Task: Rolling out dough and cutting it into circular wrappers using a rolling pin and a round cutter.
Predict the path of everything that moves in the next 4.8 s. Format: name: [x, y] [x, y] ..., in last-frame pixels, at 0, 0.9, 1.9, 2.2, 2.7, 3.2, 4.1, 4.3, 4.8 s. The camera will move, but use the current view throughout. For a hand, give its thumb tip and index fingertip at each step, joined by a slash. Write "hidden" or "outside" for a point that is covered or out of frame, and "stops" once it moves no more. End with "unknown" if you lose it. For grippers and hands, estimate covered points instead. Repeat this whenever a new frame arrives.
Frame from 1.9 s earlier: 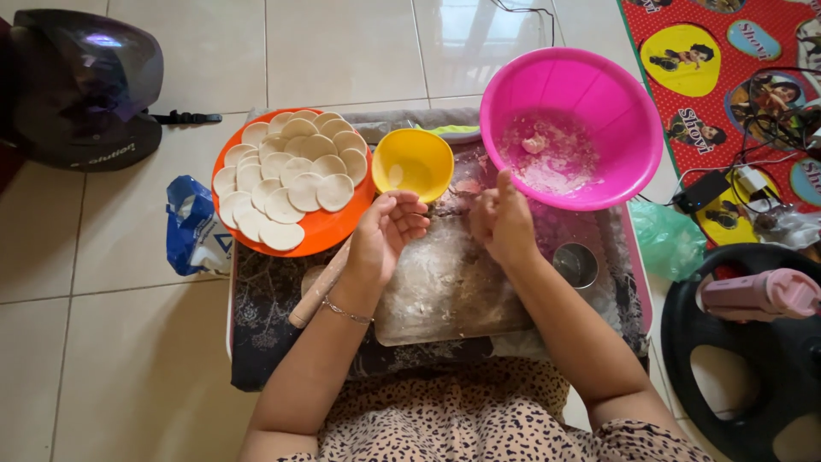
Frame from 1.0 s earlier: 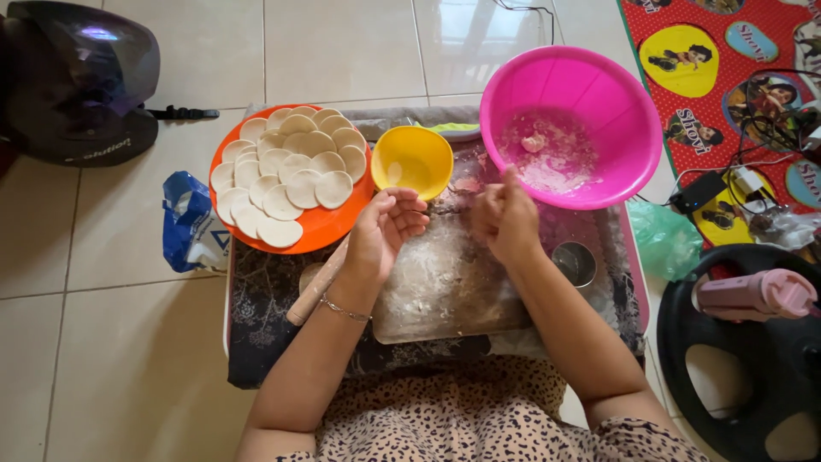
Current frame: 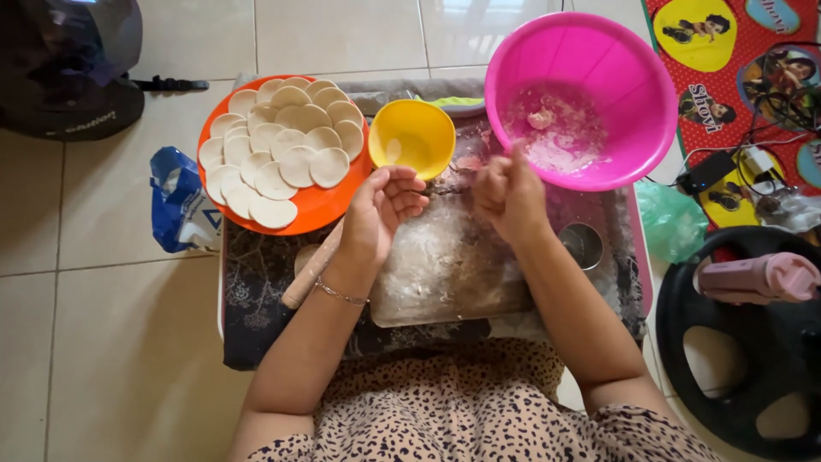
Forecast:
small piece of white dough: [471, 197] [465, 195] hidden hidden [478, 178] [475, 179] [478, 193] [479, 196] hidden
right hand: [527, 139]/[504, 195] [462, 179]/[448, 174] [459, 169]/[460, 187] [507, 158]/[485, 204] [486, 149]/[473, 174] [474, 157]/[467, 174] [465, 174]/[466, 180] [480, 155]/[472, 193] [455, 183]/[452, 188]

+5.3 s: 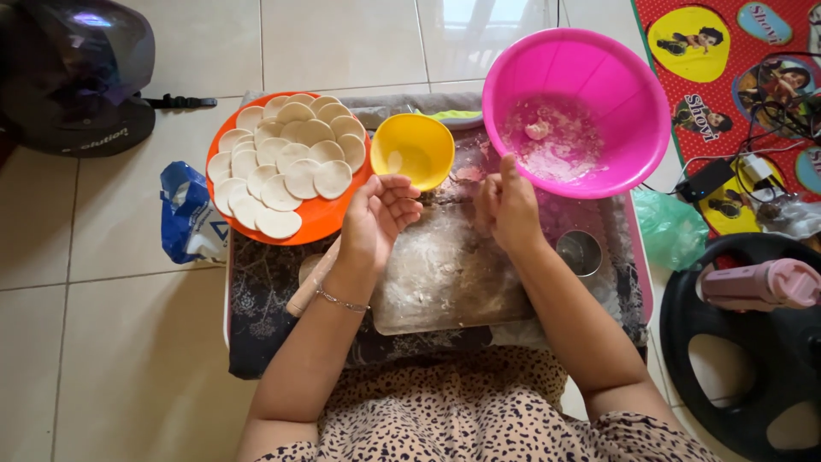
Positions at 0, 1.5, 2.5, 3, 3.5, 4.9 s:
left hand: [369, 177]/[402, 180] [383, 180]/[413, 184] [363, 173]/[379, 220] [402, 185]/[411, 180] [389, 180]/[408, 178] [393, 191]/[398, 176]
right hand: [518, 156]/[498, 214] [481, 169]/[469, 187] [471, 180]/[454, 205] [468, 178]/[455, 196] stops

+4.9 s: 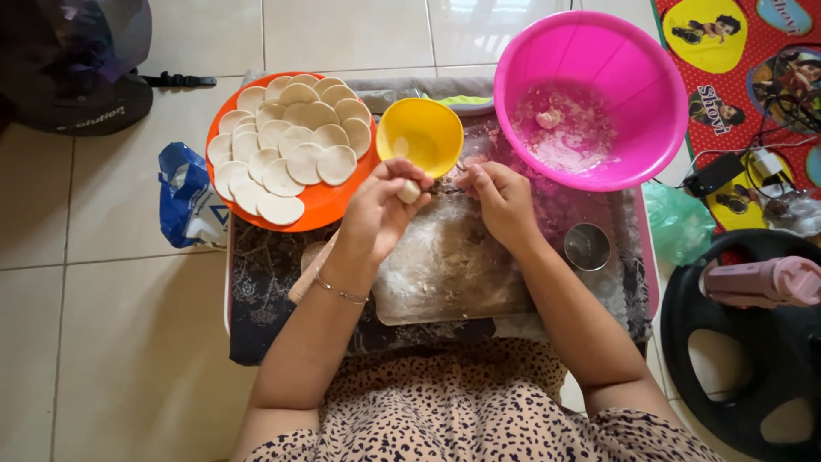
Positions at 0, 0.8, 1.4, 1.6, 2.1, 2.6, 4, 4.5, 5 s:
small piece of white dough: [409, 191] [391, 191] [391, 194] [396, 189] hidden hidden hidden [441, 244] [442, 248]
left hand: [400, 178]/[406, 163] [370, 155]/[397, 166] [367, 158]/[398, 180] [386, 160]/[408, 176] [352, 151]/[376, 190] [340, 154]/[362, 186] [426, 190]/[432, 189] [446, 257]/[442, 239] [418, 271]/[426, 270]
right hand: [472, 169]/[458, 186] [473, 170]/[459, 185] [472, 168]/[458, 187] [472, 169]/[458, 186] [470, 169]/[456, 187] [471, 169]/[458, 188] [486, 161]/[468, 180] [518, 223]/[501, 227] [408, 195]/[404, 185]

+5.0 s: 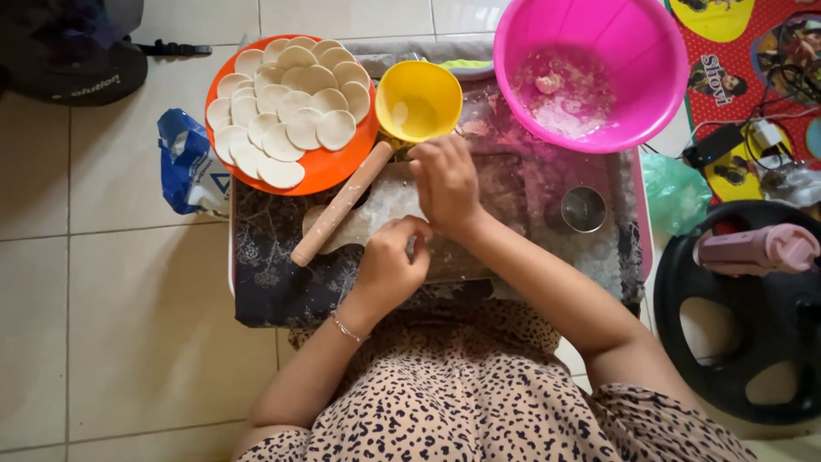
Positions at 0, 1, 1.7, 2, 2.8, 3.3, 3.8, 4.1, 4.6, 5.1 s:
wooden rolling pin: [341, 204] [365, 196] [439, 214] [439, 234] [440, 235] [442, 196] [444, 233] [444, 229] [443, 187] [465, 181]
left hand: [422, 241]/[430, 239] [351, 229]/[338, 209] [417, 193]/[393, 145] [419, 230]/[398, 181] [425, 236]/[404, 187] [431, 161]/[393, 107] [435, 234]/[412, 185] [433, 233]/[413, 183] [433, 159]/[405, 106] [461, 228]/[421, 247]
right hand: [413, 161]/[408, 151] [529, 122]/[533, 93] [474, 193]/[475, 148] [469, 215]/[478, 179] [468, 220]/[483, 176] [460, 148]/[480, 120] [468, 217]/[486, 171] [469, 213]/[494, 166] [460, 145]/[487, 95] [489, 214]/[496, 199]

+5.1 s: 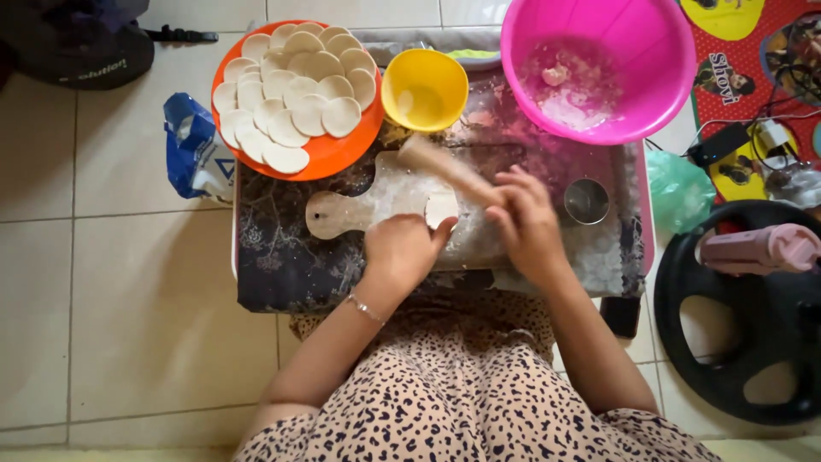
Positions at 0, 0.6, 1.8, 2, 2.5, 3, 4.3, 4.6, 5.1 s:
wooden rolling pin: [462, 177] [510, 155] [422, 210] [427, 206] [431, 218] [429, 196] [430, 205] [430, 198] [429, 178]
left hand: [458, 224]/[418, 242] [436, 198]/[426, 199] [413, 165]/[388, 121] [416, 164]/[393, 114] [418, 192]/[391, 138] [413, 147]/[376, 92] [407, 175]/[380, 121] [404, 158]/[372, 101] [406, 124]/[367, 70]
right hand: [486, 210]/[493, 195] [522, 196]/[528, 182] [454, 229]/[462, 204] [464, 182]/[476, 156] [469, 201]/[480, 159] [466, 163]/[490, 118] [456, 181]/[476, 138] [458, 156]/[481, 120] [455, 127]/[487, 100]

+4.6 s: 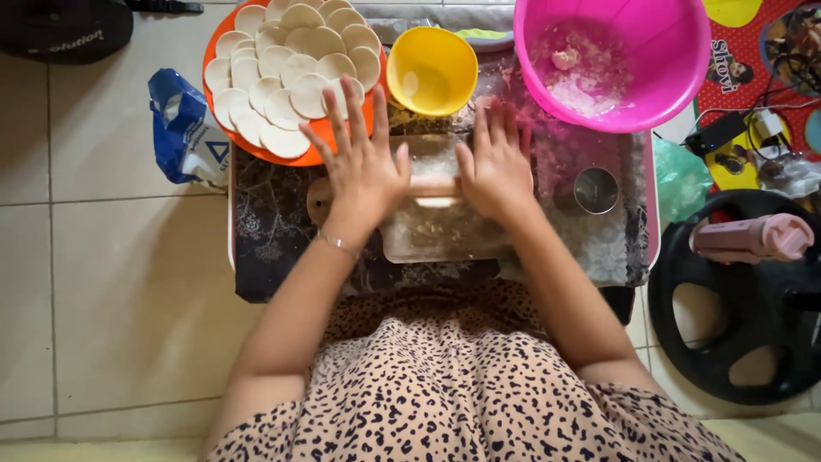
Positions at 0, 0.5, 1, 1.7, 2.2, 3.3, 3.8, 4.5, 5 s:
wooden rolling pin: [430, 187] [428, 166] [430, 171] [432, 188] [432, 185] [431, 188] [433, 181] [432, 213] [431, 173]
left hand: [403, 145]/[371, 84] [406, 108]/[366, 49] [406, 188]/[394, 157] [410, 198]/[400, 179] [399, 155]/[387, 88] [410, 166]/[386, 105] [406, 149]/[383, 87] [412, 208]/[389, 155] [405, 128]/[376, 68]
right hand: [459, 144]/[483, 105] [457, 113]/[490, 84] [458, 193]/[468, 163] [464, 198]/[463, 178] [463, 156]/[477, 105] [457, 159]/[481, 116] [458, 138]/[486, 97] [456, 199]/[484, 154] [454, 119]/[486, 84]

